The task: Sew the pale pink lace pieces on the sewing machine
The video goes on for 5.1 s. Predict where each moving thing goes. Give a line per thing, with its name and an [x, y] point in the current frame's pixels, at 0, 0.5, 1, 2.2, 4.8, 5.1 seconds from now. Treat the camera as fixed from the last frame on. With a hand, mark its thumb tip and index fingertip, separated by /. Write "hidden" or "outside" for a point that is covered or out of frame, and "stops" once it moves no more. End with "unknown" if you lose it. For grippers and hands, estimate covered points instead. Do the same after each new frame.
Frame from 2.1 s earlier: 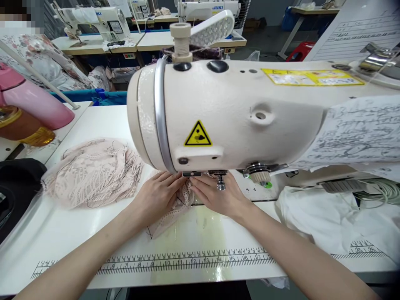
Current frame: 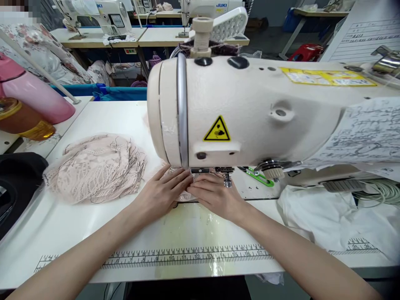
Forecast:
pale pink lace piece: [185, 195] [183, 194] [185, 192] [182, 186] [169, 167] [166, 165]
left hand: [179, 189]/[195, 178] [177, 188]/[192, 177] [180, 189]/[192, 175] [179, 186]/[190, 176] [184, 185]/[187, 182] [181, 182]/[183, 181]
right hand: [194, 189]/[188, 193] [192, 188]/[185, 192] [198, 185]/[189, 186] [200, 183]/[191, 182] [206, 182]/[192, 179] [202, 180]/[194, 181]

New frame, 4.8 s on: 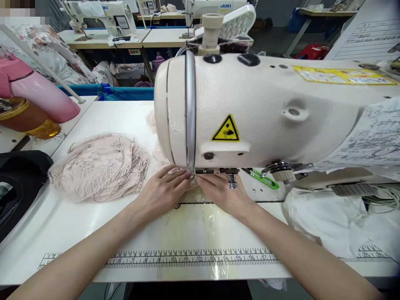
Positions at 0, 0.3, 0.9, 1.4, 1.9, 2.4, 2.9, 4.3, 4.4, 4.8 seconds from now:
left hand: [187, 186]/[190, 182] [184, 182]/[186, 182] [179, 189]/[179, 196] [180, 190]/[177, 197] [181, 197]/[169, 208] [182, 199]/[173, 211] [183, 204]/[197, 180] [186, 199]/[197, 179] stops
right hand: [209, 183]/[195, 179] [206, 181]/[197, 182] [193, 196]/[192, 196] [190, 202]/[188, 202] [197, 200]/[201, 214] [190, 206]/[191, 211] [190, 204]/[189, 206] [202, 191]/[197, 199] [204, 190]/[200, 198] [203, 186]/[201, 190]

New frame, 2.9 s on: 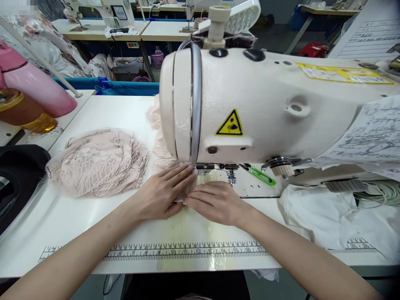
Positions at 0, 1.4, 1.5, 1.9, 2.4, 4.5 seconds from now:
pale pink lace piece: [175, 167] [173, 168] [172, 168] [172, 166] [171, 162] [164, 152]
left hand: [183, 199]/[196, 176] [185, 194]/[197, 175] [185, 194]/[197, 175] [185, 194]/[198, 175] [187, 190]/[198, 178] [186, 181]/[196, 173]
right hand: [190, 199]/[189, 201] [201, 187]/[196, 194] [203, 185]/[199, 193] [202, 181]/[201, 185] [205, 179]/[200, 184] [206, 177]/[196, 171]

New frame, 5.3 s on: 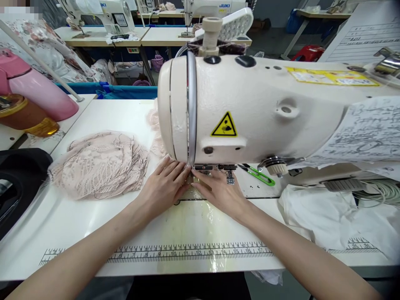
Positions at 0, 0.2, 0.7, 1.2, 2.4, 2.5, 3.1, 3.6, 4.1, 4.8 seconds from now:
pale pink lace piece: [161, 150] [161, 151] [159, 148] [163, 158] stops
pale pink lace piece: [100, 165] [100, 165] [100, 165] [103, 167] [105, 167] [104, 167] [98, 242] [186, 221] [182, 209] [183, 205]
left hand: [189, 183]/[190, 168] [190, 182]/[190, 167] [189, 183]/[191, 167] [115, 163]/[113, 160] [102, 158]/[105, 162] [96, 158]/[97, 161] [46, 168]/[57, 162] [200, 204]/[202, 189] [197, 199]/[200, 175] [197, 195]/[200, 171]
right hand: [195, 182]/[191, 171] [195, 182]/[192, 169] [202, 173]/[199, 172] [200, 175]/[202, 174] [206, 175]/[199, 173] [207, 176]/[200, 174] [202, 173]/[200, 175] [210, 174]/[199, 173] [206, 177]/[198, 173] [211, 178]/[197, 167]

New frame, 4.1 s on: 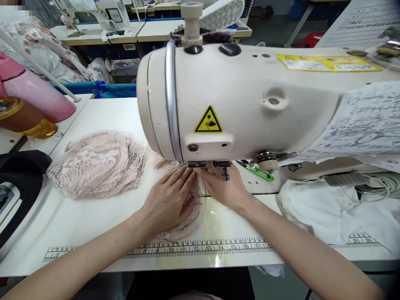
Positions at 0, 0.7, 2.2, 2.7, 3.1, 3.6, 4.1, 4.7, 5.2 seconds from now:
pale pink lace piece: [179, 207] [180, 202] [175, 194] [179, 186] [177, 180] [178, 179] [178, 177] [176, 172] [174, 170]
left hand: [194, 196]/[197, 172] [194, 192]/[196, 168] [170, 224]/[178, 222] [180, 196]/[181, 203] [179, 196]/[183, 198] [184, 198]/[190, 188] [184, 192]/[191, 183] [185, 187]/[192, 179] [174, 187]/[182, 183]
right hand: [203, 174]/[195, 170] [209, 174]/[194, 164] [201, 193]/[198, 196] [195, 205]/[197, 201] [195, 195]/[194, 198] [197, 192]/[192, 193] [200, 187]/[195, 186] [201, 183]/[194, 180] [191, 189]/[187, 191]

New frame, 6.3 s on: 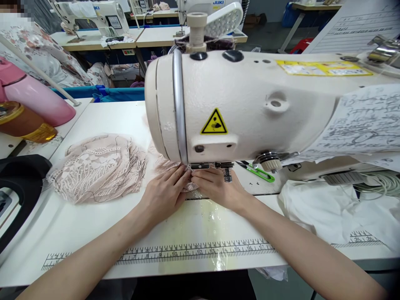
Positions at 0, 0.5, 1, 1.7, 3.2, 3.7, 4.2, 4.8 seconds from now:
left hand: [184, 186]/[192, 171] [188, 185]/[194, 171] [186, 184]/[192, 180] [178, 188]/[191, 174] [185, 190]/[193, 173] [188, 189]/[195, 171] [185, 189]/[197, 176] [180, 184]/[191, 173]

